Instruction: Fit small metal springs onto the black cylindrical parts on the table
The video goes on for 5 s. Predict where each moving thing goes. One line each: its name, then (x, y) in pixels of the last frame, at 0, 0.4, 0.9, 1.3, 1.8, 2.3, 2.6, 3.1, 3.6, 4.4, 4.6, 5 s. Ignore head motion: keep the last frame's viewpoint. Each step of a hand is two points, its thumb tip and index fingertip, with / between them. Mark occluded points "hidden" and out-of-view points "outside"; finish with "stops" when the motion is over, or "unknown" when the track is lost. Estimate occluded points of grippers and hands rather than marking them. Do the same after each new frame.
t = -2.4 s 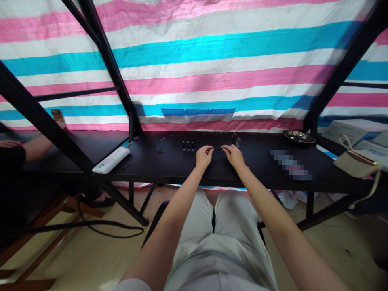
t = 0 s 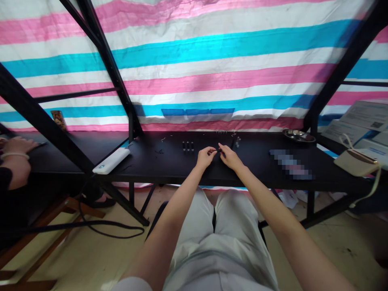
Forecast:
black cylindrical part: (215, 151) (216, 150) (216, 151) (204, 148) (198, 146) stops
black cylindrical part: hidden hidden hidden hidden hidden hidden hidden (234, 146) (221, 150) (211, 149) stops
small silver metal spring: (237, 145) (237, 145) (237, 145) (237, 145) (237, 145) (237, 145) (237, 145) (237, 145) (237, 145) (230, 144) (225, 146) (222, 147)
left hand: (216, 152)/(216, 151) (216, 152)/(216, 150) (218, 153)/(217, 152) (208, 149)/(206, 149) (200, 149)/(199, 150) (200, 150)/(197, 151) (217, 151)/(218, 145) (232, 148)/(235, 142) (221, 152)/(222, 150) (212, 149)/(212, 147) stops
right hand: (222, 153)/(217, 143) (222, 152)/(219, 148) (218, 154)/(218, 155) (217, 155)/(219, 158) (217, 155)/(219, 158) (219, 153)/(221, 157) (237, 147)/(235, 149) (237, 151)/(238, 149) (231, 148)/(236, 145) (230, 152)/(229, 149) (228, 150)/(226, 149) (226, 151)/(227, 152)

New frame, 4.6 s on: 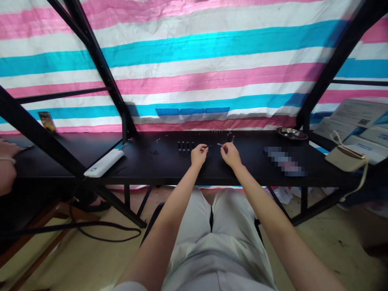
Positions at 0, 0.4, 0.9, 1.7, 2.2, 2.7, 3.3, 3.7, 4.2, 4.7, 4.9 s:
black cylindrical part: (206, 149) (206, 148) (207, 147) (210, 150) (213, 153) (212, 151) (213, 147) (205, 146) (199, 146) stops
small silver metal spring: (220, 145) (217, 147) (218, 147) (219, 149) (217, 154) (217, 155) hidden hidden hidden hidden hidden
left hand: (208, 149)/(208, 147) (207, 148)/(208, 146) (208, 147)/(208, 145) (210, 147)/(210, 149) (214, 152)/(212, 154) (214, 150)/(212, 148) (218, 150)/(216, 151) (207, 149)/(205, 149) (200, 150)/(200, 151) (201, 151)/(199, 152) (205, 152)/(203, 155)
right hand: (223, 149)/(222, 149) (222, 151)/(223, 151) (224, 150)/(224, 149) (220, 148)/(221, 148) (219, 150)/(220, 151) (216, 152)/(217, 153) (218, 150)/(217, 150) (216, 153)/(216, 151) (216, 154)/(216, 152) (229, 148)/(228, 147) (230, 149)/(233, 146)

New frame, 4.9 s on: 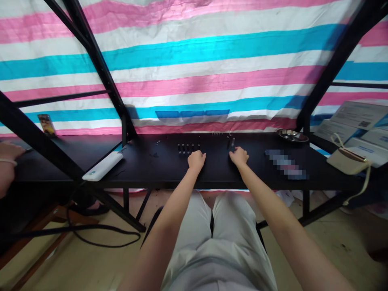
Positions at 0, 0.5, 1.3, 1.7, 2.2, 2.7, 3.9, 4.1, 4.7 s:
black cylindrical part: (229, 143) (229, 143) (213, 155) (206, 150) (208, 151) (212, 153) (204, 149) stops
small silver metal spring: (233, 142) (233, 142) (221, 149) (215, 152) (214, 152) (215, 153) hidden hidden hidden
left hand: (205, 154)/(203, 157) (212, 157)/(211, 160) (213, 158)/(214, 148) (205, 152)/(206, 148) (208, 152)/(208, 149) (212, 155)/(211, 153) unknown
right hand: (231, 152)/(234, 149) (226, 146)/(233, 146) (215, 156)/(215, 155) (215, 154)/(216, 154) (216, 155)/(218, 155) (216, 155)/(216, 155) (203, 153)/(204, 151) (206, 154)/(208, 151) (222, 157)/(224, 152)

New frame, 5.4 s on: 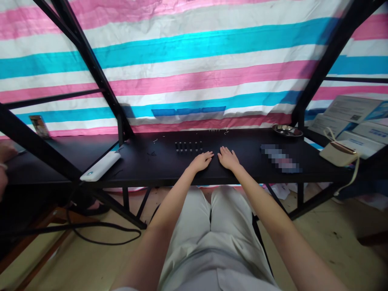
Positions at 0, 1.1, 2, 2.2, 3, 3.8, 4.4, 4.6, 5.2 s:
black cylindrical part: (201, 145) (201, 145) (203, 144) (211, 140) (206, 146) (200, 147) (203, 149) (204, 149) (220, 141)
small silver metal spring: hidden hidden hidden hidden (210, 146) (214, 144) (206, 149) (206, 148) (223, 139)
left hand: (210, 159)/(215, 155) (211, 159)/(214, 156) (194, 146)/(198, 152) (196, 147)/(199, 153) (204, 149)/(204, 148) (201, 149)/(201, 148) (203, 150)/(203, 149) (203, 151)/(204, 148) (204, 153)/(205, 151)
right hand: (219, 154)/(220, 149) (249, 145)/(259, 139) (201, 146)/(202, 145) (211, 139)/(210, 136) (210, 150)/(209, 138) (220, 142)/(218, 143) (207, 152)/(206, 151) (206, 153)/(206, 152) (217, 143)/(218, 145)

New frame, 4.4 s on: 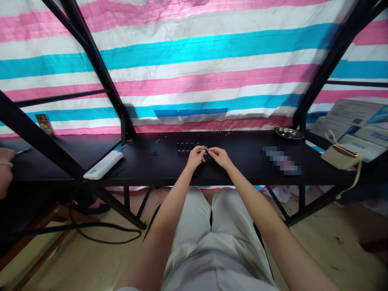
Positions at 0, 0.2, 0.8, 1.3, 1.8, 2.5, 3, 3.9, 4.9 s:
black cylindrical part: (197, 145) (197, 145) (197, 145) (197, 145) (197, 145) (197, 145) (197, 145) (203, 150) (205, 153)
black cylindrical part: (204, 150) (206, 149) (222, 142) (228, 140) stops
small silver metal spring: (207, 150) (207, 148) (224, 140) (231, 138) stops
left hand: (205, 151)/(205, 149) (205, 151)/(206, 149) (206, 153)/(206, 152) (207, 155)/(208, 155) (207, 156)/(209, 155) (206, 155)/(208, 154) (203, 153)/(195, 140) (206, 151)/(203, 149) (205, 152)/(206, 150)
right hand: (209, 152)/(207, 151) (208, 154)/(207, 153) (218, 144)/(220, 146) (229, 142)/(230, 142) (229, 143)/(230, 143) (230, 144)/(231, 143) (233, 147)/(235, 147) (219, 150)/(216, 149) (212, 150)/(213, 155)

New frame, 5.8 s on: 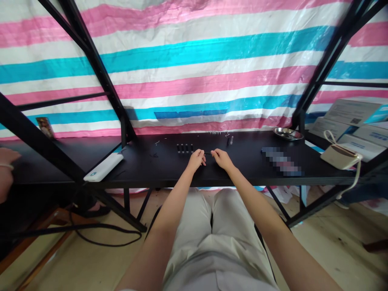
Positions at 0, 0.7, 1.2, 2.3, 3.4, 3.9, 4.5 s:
black cylindrical part: (203, 154) (202, 153) (202, 155) (207, 157) (206, 161) stops
small silver metal spring: (209, 154) (208, 153) (210, 154) (210, 157) (231, 141) stops
right hand: (212, 152)/(213, 157) (212, 154)/(212, 154) (211, 156)/(210, 154) (211, 159)/(208, 158) (229, 145)/(229, 145) unknown

